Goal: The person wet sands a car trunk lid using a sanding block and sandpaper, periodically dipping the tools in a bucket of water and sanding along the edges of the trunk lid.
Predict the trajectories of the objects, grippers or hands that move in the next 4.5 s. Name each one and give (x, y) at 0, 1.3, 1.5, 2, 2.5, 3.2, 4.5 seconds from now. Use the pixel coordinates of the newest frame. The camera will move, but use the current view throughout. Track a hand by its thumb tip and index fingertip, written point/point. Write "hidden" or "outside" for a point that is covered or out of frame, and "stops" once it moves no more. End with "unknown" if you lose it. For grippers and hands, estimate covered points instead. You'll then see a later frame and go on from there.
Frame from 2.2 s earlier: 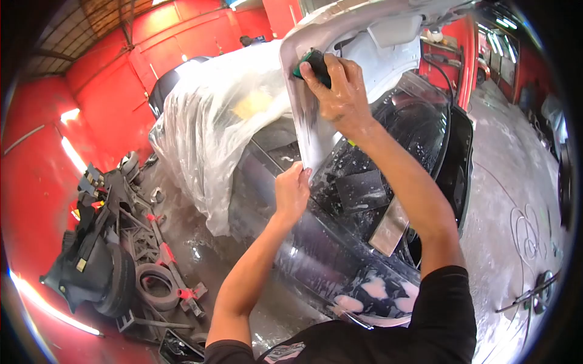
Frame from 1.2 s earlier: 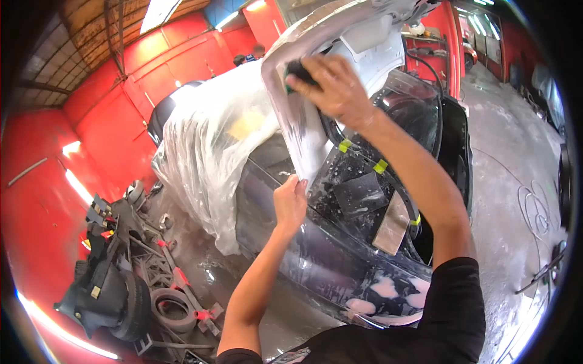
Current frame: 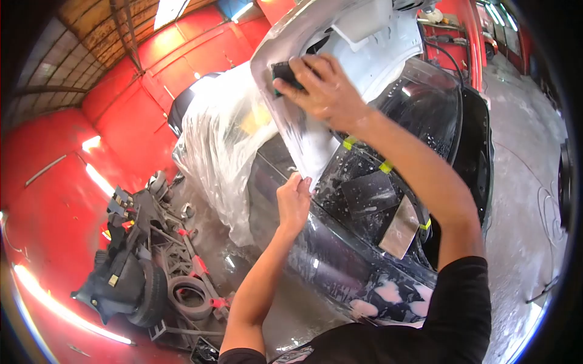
teal sanding block: (285, 77) (298, 62) (286, 74) (313, 40) (294, 67) (299, 50) (296, 55)
folded dark sandpaper: (287, 74) (300, 59) (289, 70) (313, 38) (294, 64) (298, 49) (294, 50)
right hand: (300, 94)/(281, 79) (307, 81)/(287, 67) (297, 92)/(280, 78) (317, 66)/(301, 52) (307, 87)/(291, 74) (318, 74)/(293, 55) (312, 74)/(282, 58)

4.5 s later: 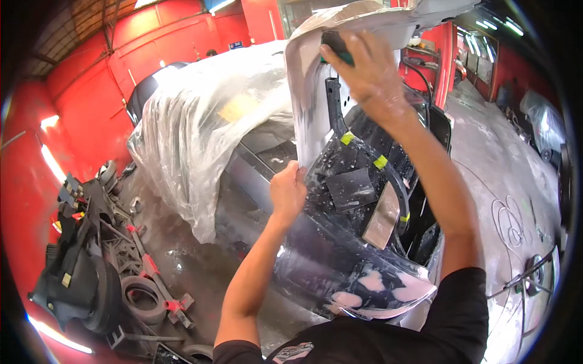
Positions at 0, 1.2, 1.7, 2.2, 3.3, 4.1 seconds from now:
teal sanding block: (338, 48) (350, 171) (350, 173) (352, 174) (330, 221) (355, 210)
folded dark sandpaper: (337, 44) (382, 163) (382, 165) (382, 165) (352, 218) (351, 221)
left hand: (301, 169)/(297, 172) (320, 53)/(295, 14) (307, 37)/(284, 45) (297, 72)/(282, 77) (348, 228)/(346, 218) (347, 215)/(352, 218)
right hand: (345, 69)/(326, 47) (377, 186)/(383, 164) (377, 188)/(382, 166) (376, 188)/(382, 166) (358, 237)/(360, 211) (359, 230)/(362, 219)

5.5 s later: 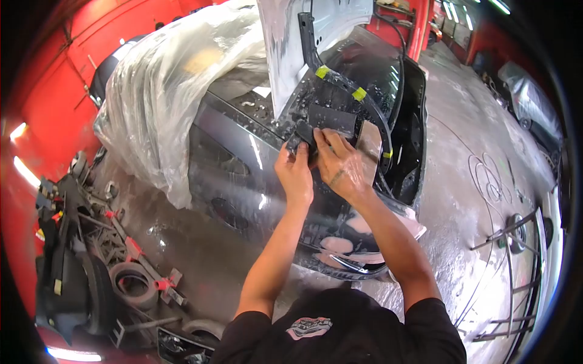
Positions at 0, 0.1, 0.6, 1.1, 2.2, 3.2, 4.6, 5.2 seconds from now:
teal sanding block: (316, 148) (327, 151) (333, 158) stops
folded dark sandpaper: (302, 136) (310, 137) (348, 143) (339, 145) (326, 154) (323, 141) outside outside
left hand: (304, 145)/(304, 139) (309, 143)/(309, 139) (352, 145)/(350, 139) (328, 139)/(326, 132) (313, 148)/(312, 146) (327, 147)/(324, 146) outside outside
right hand: (321, 154)/(320, 131) (330, 160)/(325, 135) (364, 146)/(360, 132) (352, 146)/(345, 121) (336, 149)/(335, 140) (334, 143)/(334, 133) (348, 98)/(348, 80) (355, 96)/(355, 82)

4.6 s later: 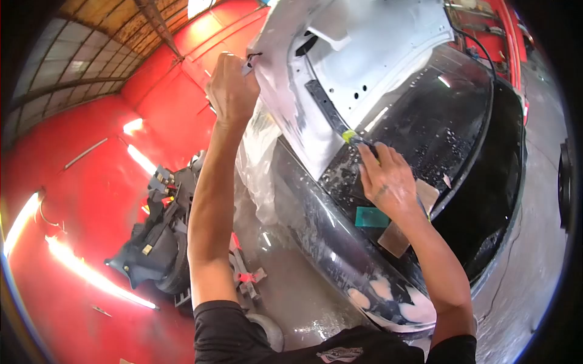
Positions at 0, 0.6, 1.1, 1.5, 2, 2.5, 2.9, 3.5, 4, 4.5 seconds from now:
folded dark sandpaper: (249, 63) (246, 69) (250, 60) (237, 86) (250, 84) (261, 105) (245, 70) (250, 83) (276, 122) (244, 80)
left hand: (254, 60)/(240, 66) (257, 66)/(244, 75) (254, 59)/(244, 62) (241, 77)/(228, 89) (254, 74)/(243, 91) (260, 91)/(251, 108) (257, 60)/(240, 72) (253, 71)/(242, 86) (275, 106)/(266, 119) (255, 71)/(243, 86)

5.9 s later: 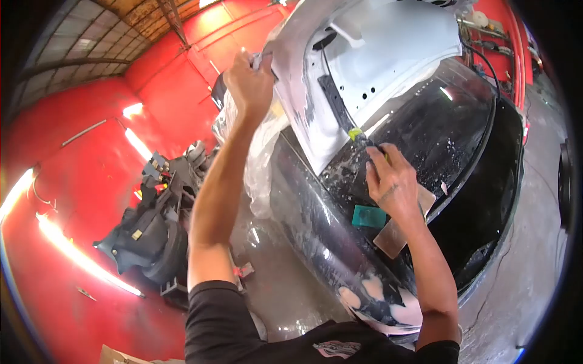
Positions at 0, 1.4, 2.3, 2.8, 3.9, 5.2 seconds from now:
folded dark sandpaper: (261, 63) (270, 47) (329, 221) (309, 218) (319, 224) (383, 320)
left hand: (271, 55)/(252, 66) (274, 49)/(258, 51) (328, 215)/(333, 215) (310, 209)/(315, 212) (315, 228)/(325, 222) (370, 314)/(380, 307)
right hand: (374, 166)/(372, 151) (373, 165)/(370, 149) (337, 234)/(328, 215) (317, 236)/(307, 219) (317, 222)/(315, 213) (398, 323)/(405, 310)

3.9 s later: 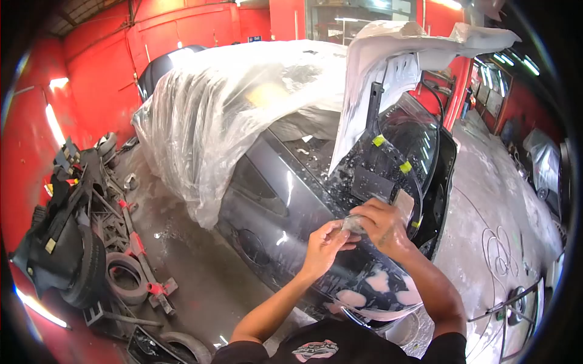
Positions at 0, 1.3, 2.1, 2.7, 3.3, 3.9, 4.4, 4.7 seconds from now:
folded dark sandpaper: (353, 225) (418, 298) (399, 335) (400, 337) (463, 286) (389, 44) (400, 43) (409, 41)
left hand: (346, 230)/(351, 224) (410, 296)/(414, 288) (397, 331)/(396, 330) (399, 336)/(396, 335) (427, 286)/(428, 278) (270, 244)/(269, 239) (251, 278)/(251, 273) (275, 229)/(274, 221)
right hand: (359, 222)/(355, 213) (427, 296)/(429, 285) (399, 336)/(401, 335) (400, 337)/(399, 338) (460, 288)/(461, 286) (404, 65)/(385, 47) (410, 63)/(397, 52) (411, 65)/(399, 50)

